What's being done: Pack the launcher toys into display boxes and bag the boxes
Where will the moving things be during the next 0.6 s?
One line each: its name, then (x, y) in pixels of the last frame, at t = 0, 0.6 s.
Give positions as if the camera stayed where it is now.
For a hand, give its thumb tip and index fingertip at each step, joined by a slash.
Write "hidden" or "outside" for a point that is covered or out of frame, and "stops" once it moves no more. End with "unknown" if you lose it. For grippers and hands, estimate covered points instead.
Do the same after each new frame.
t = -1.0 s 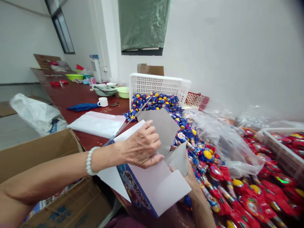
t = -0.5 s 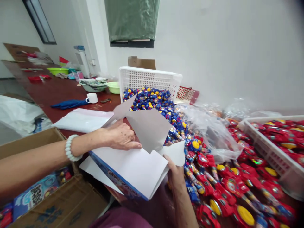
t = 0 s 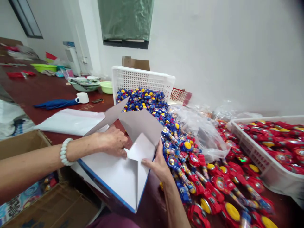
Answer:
left hand: (127, 150)/(120, 150) (120, 131)/(125, 109)
right hand: (145, 158)/(161, 136) (142, 153)/(153, 138)

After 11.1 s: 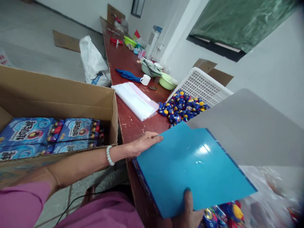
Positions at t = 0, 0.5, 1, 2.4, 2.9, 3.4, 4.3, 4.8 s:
cardboard display box with lid: (209, 142) (206, 140) (203, 138) (204, 142) (194, 142) (192, 138) (187, 141) hidden
turquoise cardboard insert: (190, 170) (193, 173) (196, 177) (197, 179) (176, 165) (178, 166) (172, 160) (169, 157)

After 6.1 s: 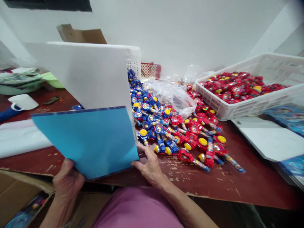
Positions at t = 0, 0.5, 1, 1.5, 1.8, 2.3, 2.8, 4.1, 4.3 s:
cardboard display box with lid: (100, 111) (109, 110) (109, 110) (109, 110) (110, 120) (109, 120) (115, 125) stops
turquoise cardboard insert: (93, 141) (85, 147) (114, 138) (109, 146) (109, 147) (111, 148) (113, 158) (118, 147) (118, 147)
right hand: (132, 163)/(135, 146) (137, 166)/(129, 151) (138, 158)/(138, 151) (111, 122)/(113, 107) (113, 118)/(120, 123) (118, 114)/(118, 115) (122, 135)/(118, 137) (201, 155)/(203, 152) (202, 155)/(206, 151)

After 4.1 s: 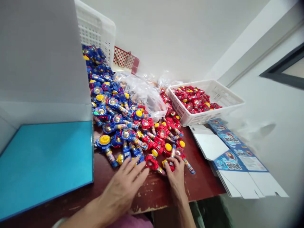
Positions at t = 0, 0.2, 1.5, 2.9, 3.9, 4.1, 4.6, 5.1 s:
red launcher toy: (153, 163) (155, 169) outside (1, 183) (18, 126) (8, 127) (18, 122) (18, 122)
red launcher toy: (169, 164) (170, 165) (58, 108) (15, 127) hidden hidden (55, 120) (55, 120)
red launcher toy: (182, 156) (182, 156) hidden hidden hidden hidden (182, 157) (145, 150)
left hand: (133, 182)/(147, 172) (150, 170)/(157, 159) outside/(5, 191) outside outside outside unknown
right hand: (165, 164)/(167, 160) (166, 164)/(169, 159) (53, 118)/(52, 93) outside outside outside (184, 162)/(185, 153) (140, 160)/(145, 155)

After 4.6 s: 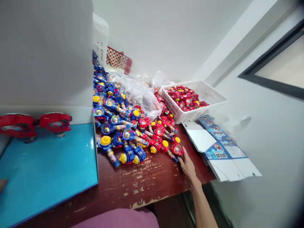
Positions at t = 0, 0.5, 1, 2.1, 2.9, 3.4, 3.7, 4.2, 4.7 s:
red launcher toy: (178, 151) (146, 146) (95, 162) (76, 123) (79, 122) stops
red launcher toy: hidden (174, 145) (174, 145) (174, 145) (177, 137) (91, 159) (25, 173) (4, 155) (19, 143)
blue launcher toy: hidden hidden hidden hidden hidden hidden hidden (135, 129) (151, 126)
right hand: (180, 155)/(181, 147) (142, 155)/(146, 150) (85, 176)/(89, 142) (82, 127)/(81, 111) (174, 139)/(176, 133) (134, 150)/(136, 134) (127, 138)/(120, 127) (130, 132)/(135, 123) (148, 125)/(152, 117)

